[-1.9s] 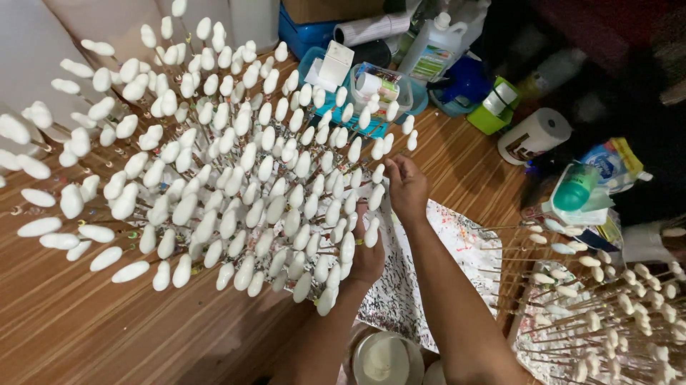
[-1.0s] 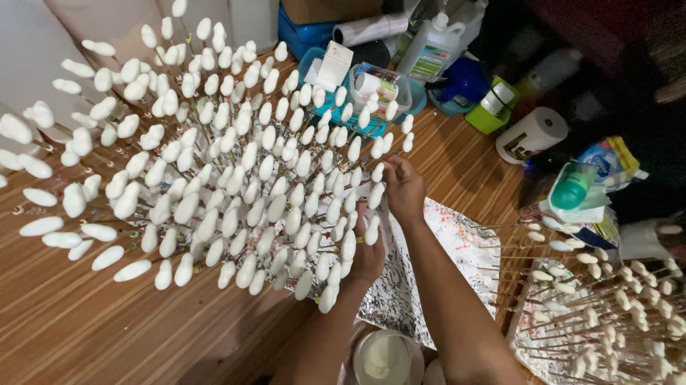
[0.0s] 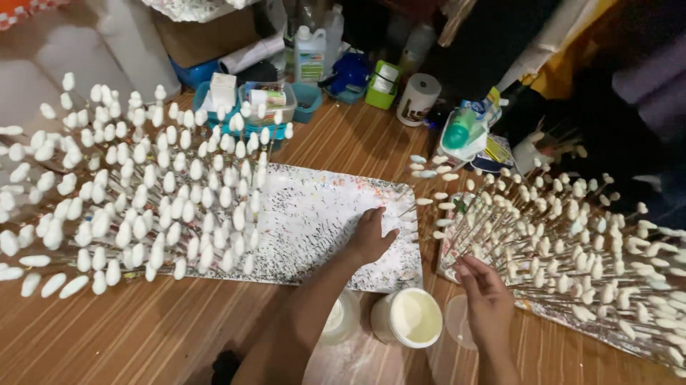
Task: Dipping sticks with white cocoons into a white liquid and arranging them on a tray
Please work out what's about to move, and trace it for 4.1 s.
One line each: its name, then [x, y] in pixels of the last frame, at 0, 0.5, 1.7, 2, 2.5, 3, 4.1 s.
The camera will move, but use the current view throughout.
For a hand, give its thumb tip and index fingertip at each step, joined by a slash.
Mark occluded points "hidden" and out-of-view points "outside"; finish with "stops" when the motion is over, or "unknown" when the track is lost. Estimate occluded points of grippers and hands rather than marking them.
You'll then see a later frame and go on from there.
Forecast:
bunch of sticks with bluish-white cocoons: [407, 176] [407, 176] [400, 174] [403, 177] [396, 163] [414, 264] [346, 368]
left hand: [395, 232]/[383, 208] [411, 208]/[399, 189] [397, 182]/[390, 177] [403, 177]/[398, 168] [394, 174]/[400, 171] [398, 281]/[409, 290] [315, 365]/[307, 360]
right hand: [464, 273]/[466, 259] [446, 261]/[450, 246] [439, 256]/[439, 242] [439, 257]/[439, 243] [440, 259]/[440, 244] [428, 292]/[428, 265] [443, 366]/[443, 358]

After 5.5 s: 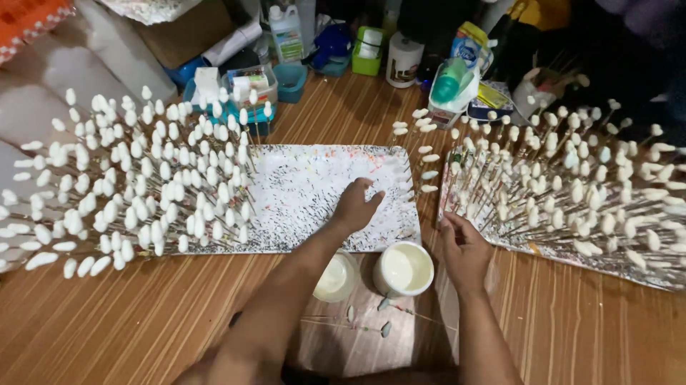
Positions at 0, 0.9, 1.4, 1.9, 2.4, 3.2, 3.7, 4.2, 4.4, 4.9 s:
bunch of sticks with cream cocoons: [396, 139] [377, 121] [341, 211] [356, 313] [411, 327] [410, 319] stops
left hand: [382, 192]/[370, 183] [383, 124]/[389, 122] [343, 215]/[356, 213] [354, 311]/[355, 318] [385, 346]/[391, 337] [407, 340]/[400, 331] [386, 222]/[377, 205] [433, 188]/[411, 179] [427, 186]/[411, 175] [416, 176]/[415, 168]
right hand: [444, 224]/[445, 214] [433, 212]/[437, 200] [412, 229]/[418, 217] [402, 321]/[395, 303] [468, 322]/[461, 317] [464, 280]/[464, 271] [440, 235]/[443, 224] [437, 224]/[440, 213] stops

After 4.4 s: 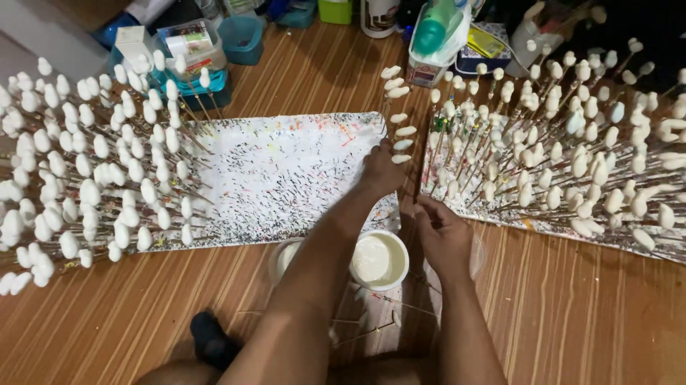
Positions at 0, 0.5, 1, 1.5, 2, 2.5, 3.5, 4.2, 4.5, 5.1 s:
bunch of three cocoon sticks: [393, 150] [382, 151] [367, 226] [345, 312] [370, 334] [390, 326] [373, 300] [373, 300] hidden hidden
left hand: [408, 162]/[389, 149] [391, 153]/[391, 142] [382, 259]/[382, 265] [338, 344]/[325, 318] [352, 368]/[363, 345] [386, 348]/[381, 328] [343, 333]/[336, 309] [379, 161]/[358, 139] [392, 121]/[370, 112] [394, 115]/[376, 117]
right hand: [419, 212]/[419, 199] [421, 212]/[421, 200] [393, 254]/[402, 227] [467, 288]/[463, 279] [459, 279]/[457, 265] [474, 282]/[472, 270] [451, 265]/[451, 258] [407, 207]/[407, 197] [411, 211]/[409, 197] [405, 212]/[403, 197]

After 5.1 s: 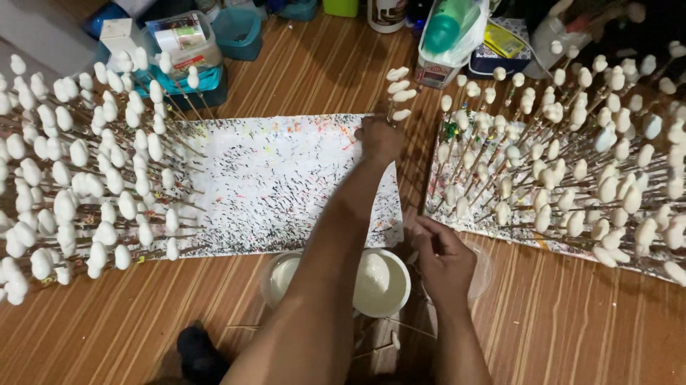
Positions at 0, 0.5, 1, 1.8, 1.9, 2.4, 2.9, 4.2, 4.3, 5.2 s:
bunch of sticks with white cocoons: [394, 98] [394, 101] [386, 109] [380, 105] [369, 95] [310, 147] outside outside outside outside
left hand: [410, 119]/[390, 120] [402, 111]/[394, 113] [395, 109]/[393, 114] [394, 115]/[394, 132] [389, 111]/[389, 124] [359, 181]/[378, 188] outside outside/[370, 375] [368, 384]/[369, 364] [406, 372]/[403, 360]
right hand: [421, 235]/[420, 218] [425, 233]/[424, 219] [426, 233]/[425, 218] [425, 233]/[423, 216] [425, 232]/[424, 217] [436, 243]/[437, 228] [372, 367]/[360, 349] [443, 349]/[478, 348] [478, 333]/[513, 341] [478, 293]/[486, 289]

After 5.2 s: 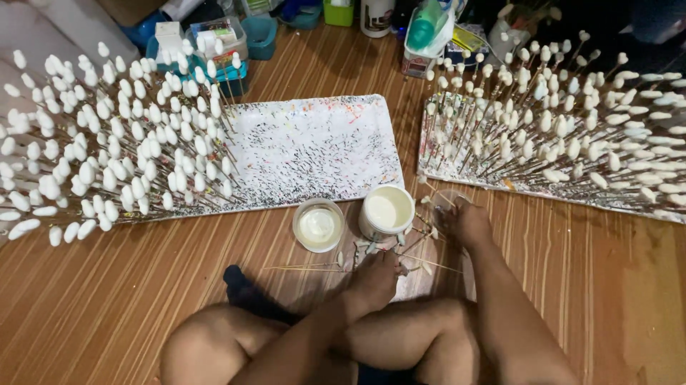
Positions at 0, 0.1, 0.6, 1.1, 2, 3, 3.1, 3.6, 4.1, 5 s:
bunch of sticks with white cocoons: [399, 248] [397, 246] [386, 250] [363, 265] stops
left hand: [395, 273]/[392, 266] [395, 273]/[391, 266] [394, 274]/[389, 269] [401, 266]/[401, 257] [361, 201]/[356, 169] [380, 245]/[358, 191] [379, 242]/[357, 190] [380, 241]/[352, 187] stops
right hand: [447, 218]/[453, 215] [448, 216]/[455, 214] [451, 214]/[459, 215] [468, 211]/[468, 190] [417, 238]/[412, 217] [420, 221]/[415, 219] [411, 218]/[407, 217] [395, 210]/[394, 218] [393, 211]/[392, 220] [398, 211]/[398, 221]

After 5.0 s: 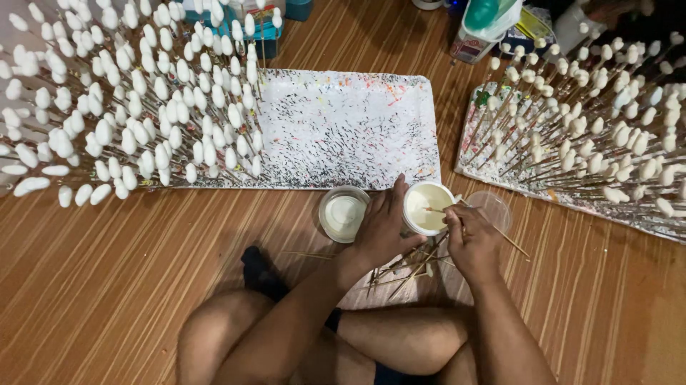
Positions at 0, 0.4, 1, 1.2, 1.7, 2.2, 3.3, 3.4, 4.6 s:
wooden stick with a white cocoon: [469, 225] [467, 225] [468, 224] [468, 225] [469, 224] [479, 222] [455, 227] [456, 227] [462, 224]
left hand: [423, 242]/[399, 176] [424, 241]/[400, 176] [421, 239]/[399, 176] [421, 239]/[399, 177] [421, 238]/[398, 176] [432, 240]/[431, 239] [451, 229]/[456, 222] [452, 234]/[455, 223] [454, 240]/[456, 218]
right hand: [450, 212]/[447, 222] [452, 210]/[445, 223] [452, 210]/[448, 224] [450, 211]/[446, 225] [451, 211]/[447, 224] [489, 226]/[474, 234] [461, 246]/[457, 226] [462, 244]/[457, 228] [471, 242]/[464, 234]

